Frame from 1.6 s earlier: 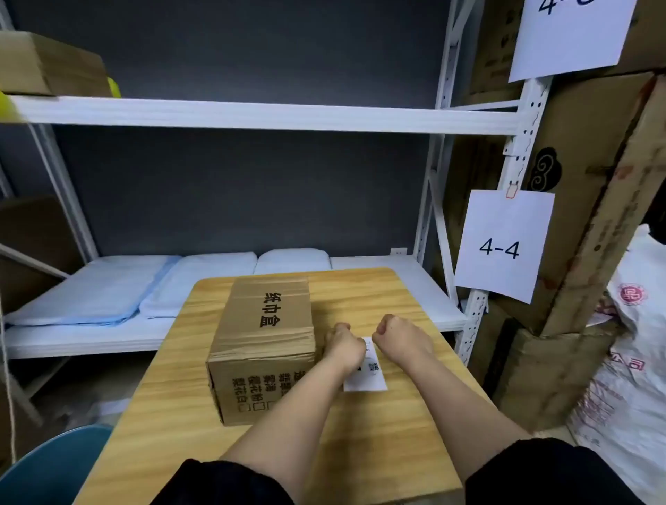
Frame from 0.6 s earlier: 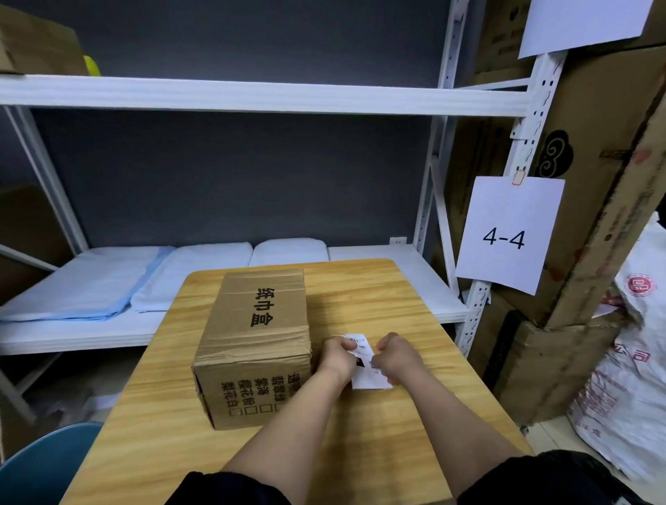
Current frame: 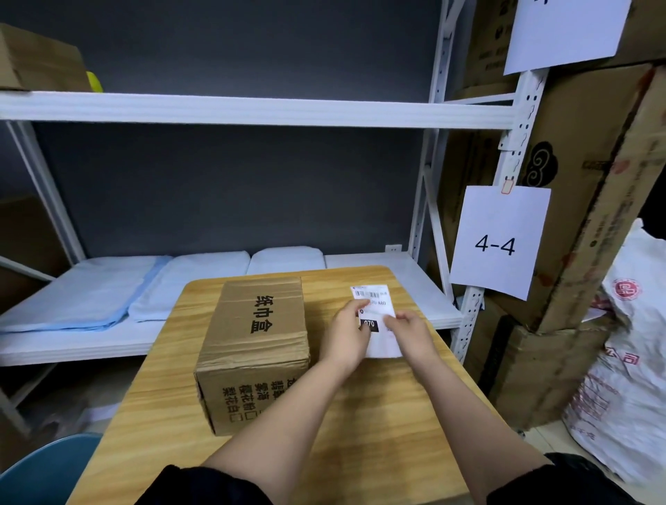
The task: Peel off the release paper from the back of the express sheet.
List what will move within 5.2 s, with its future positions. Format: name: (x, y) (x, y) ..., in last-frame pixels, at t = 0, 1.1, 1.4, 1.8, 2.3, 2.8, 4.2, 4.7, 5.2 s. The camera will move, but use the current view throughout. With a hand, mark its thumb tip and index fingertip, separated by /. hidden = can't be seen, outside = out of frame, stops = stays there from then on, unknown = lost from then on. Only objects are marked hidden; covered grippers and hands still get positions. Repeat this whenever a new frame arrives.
white printed express shipping label: (377, 321) (279, 272) (273, 269) (259, 271) (265, 276) (263, 273) (284, 278) (291, 300) (296, 303)
left hand: (363, 323)/(367, 296) (288, 296)/(280, 280) (286, 298)/(281, 285) (283, 301)/(282, 290) (286, 300)/(283, 286) (285, 299)/(273, 280) (289, 295)/(243, 258) (296, 290)/(300, 284) (298, 287)/(300, 285)
right hand: (385, 316)/(384, 317) (296, 288)/(295, 291) (301, 303)/(299, 300) (295, 307)/(289, 301) (299, 306)/(297, 304) (299, 303)/(295, 307) (299, 297)/(295, 299) (304, 288)/(296, 289) (306, 287)/(299, 287)

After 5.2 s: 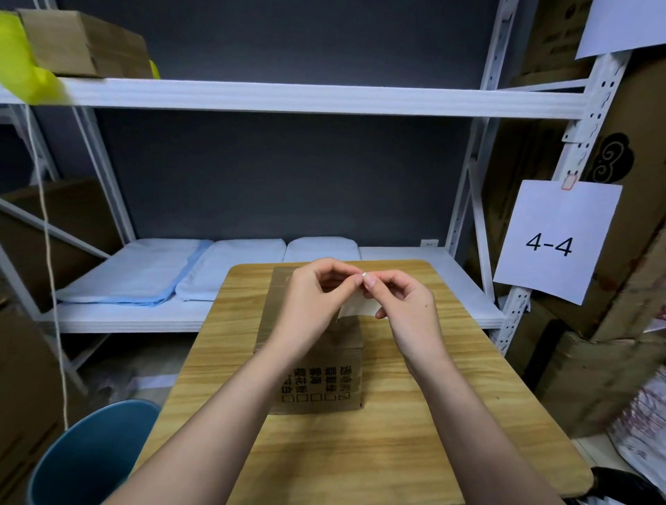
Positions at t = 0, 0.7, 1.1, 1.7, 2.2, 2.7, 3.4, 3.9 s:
white printed express shipping label: (357, 292) (357, 267) (350, 271) (343, 272) (337, 276) (339, 271) (352, 282) (377, 281)
blank translucent white release paper: (360, 305) (385, 265) (384, 267) (394, 274) (402, 281) (411, 279) (424, 280) (461, 283)
left hand: (360, 276)/(362, 274) (333, 260)/(337, 264) (316, 260)/(323, 262) (299, 256)/(305, 257) (291, 249)/(295, 253) (294, 252)/(317, 251) (315, 280)/(291, 242) (342, 274)/(336, 272)
right hand: (368, 277)/(360, 276) (385, 283)/(380, 288) (400, 281)/(396, 280) (429, 289)/(427, 282) (443, 293)/(438, 288) (468, 280)/(451, 283) (444, 279)/(467, 250) (499, 282)/(501, 278)

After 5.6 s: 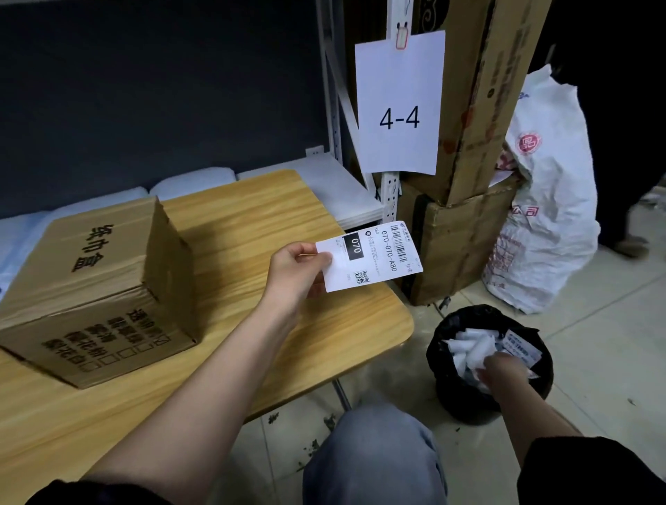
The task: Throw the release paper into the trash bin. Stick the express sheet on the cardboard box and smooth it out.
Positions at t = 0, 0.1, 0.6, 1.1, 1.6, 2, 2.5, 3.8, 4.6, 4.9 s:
white printed express shipping label: (368, 256) (365, 257) (354, 249) (281, 192) (155, 137) (88, 133) (66, 100) (40, 190) (50, 184) (56, 185)
left hand: (329, 256)/(326, 252) (325, 256)/(323, 252) (313, 249)/(309, 247) (226, 210)/(228, 205) (107, 171)/(104, 161) (45, 177)/(59, 165) (5, 203)/(25, 181) (6, 195)/(5, 203) (14, 195)/(28, 197) outside/(16, 200)
right hand: (487, 348)/(490, 355) (487, 363)/(485, 359) (492, 312)/(485, 304) (347, 191)/(327, 199) (206, 140)/(207, 144) (140, 122)/(130, 125) (105, 93)/(102, 103) (69, 162)/(71, 164) (74, 154)/(88, 157) (89, 165)/(97, 169)

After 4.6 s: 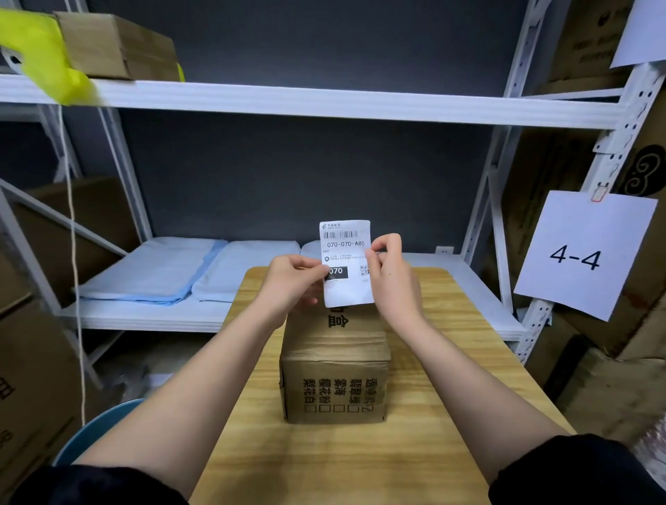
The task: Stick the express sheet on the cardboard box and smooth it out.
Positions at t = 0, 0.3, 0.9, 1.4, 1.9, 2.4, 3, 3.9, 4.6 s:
white printed express shipping label: (347, 262) (347, 263) (336, 288) (337, 297) (335, 302) stops
left hand: (328, 266)/(327, 266) (323, 259)/(321, 267) (319, 282)/(315, 293) (319, 293)/(312, 307) (318, 297)/(307, 305) (326, 298)/(310, 301) (321, 294)/(311, 290) (339, 301)/(340, 283) (333, 299)/(335, 277)
right hand: (371, 247)/(374, 250) (368, 254)/(370, 257) (360, 276)/(360, 277) (360, 289)/(358, 290) (363, 292)/(362, 284) (348, 294)/(364, 281) (339, 296)/(364, 279) (340, 297)/(334, 281) (339, 296)/(336, 275)

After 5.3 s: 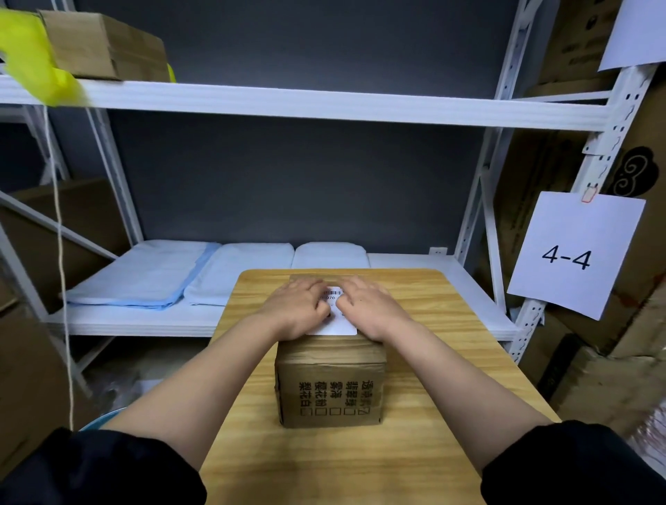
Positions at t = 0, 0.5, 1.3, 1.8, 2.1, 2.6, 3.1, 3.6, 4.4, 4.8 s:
left hand: (327, 300)/(327, 280) (326, 309)/(324, 288) (319, 317)/(312, 289) (320, 325)/(318, 300) (334, 319)/(333, 295) (310, 307)/(305, 289) (310, 299)/(306, 286) (316, 295)/(308, 292) (321, 296)/(313, 289) (327, 316)/(323, 296)
right hand: (339, 294)/(337, 279) (345, 309)/(343, 288) (351, 311)/(346, 288) (346, 320)/(343, 302) (337, 314)/(335, 294) (350, 306)/(355, 293) (350, 298)/(353, 288) (347, 295)/(349, 297) (348, 294)/(352, 286) (344, 312)/(343, 291)

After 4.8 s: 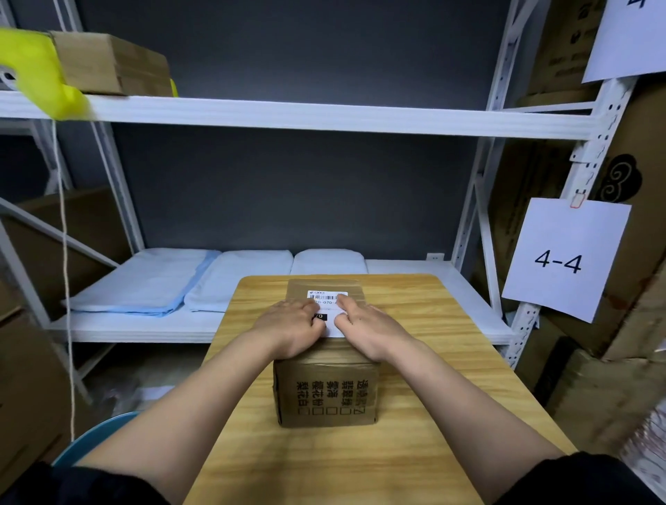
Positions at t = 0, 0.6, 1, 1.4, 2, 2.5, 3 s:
left hand: (323, 319)/(319, 300) (320, 329)/(321, 307) (327, 336)/(330, 312) (313, 339)/(318, 314) (309, 349)/(315, 320) (307, 364)/(316, 326) (318, 354)/(317, 330)
right hand: (339, 315)/(339, 295) (344, 330)/(339, 304) (334, 336)/(327, 301) (350, 338)/(344, 306) (353, 345)/(343, 307) (351, 355)/(342, 315) (350, 353)/(341, 317)

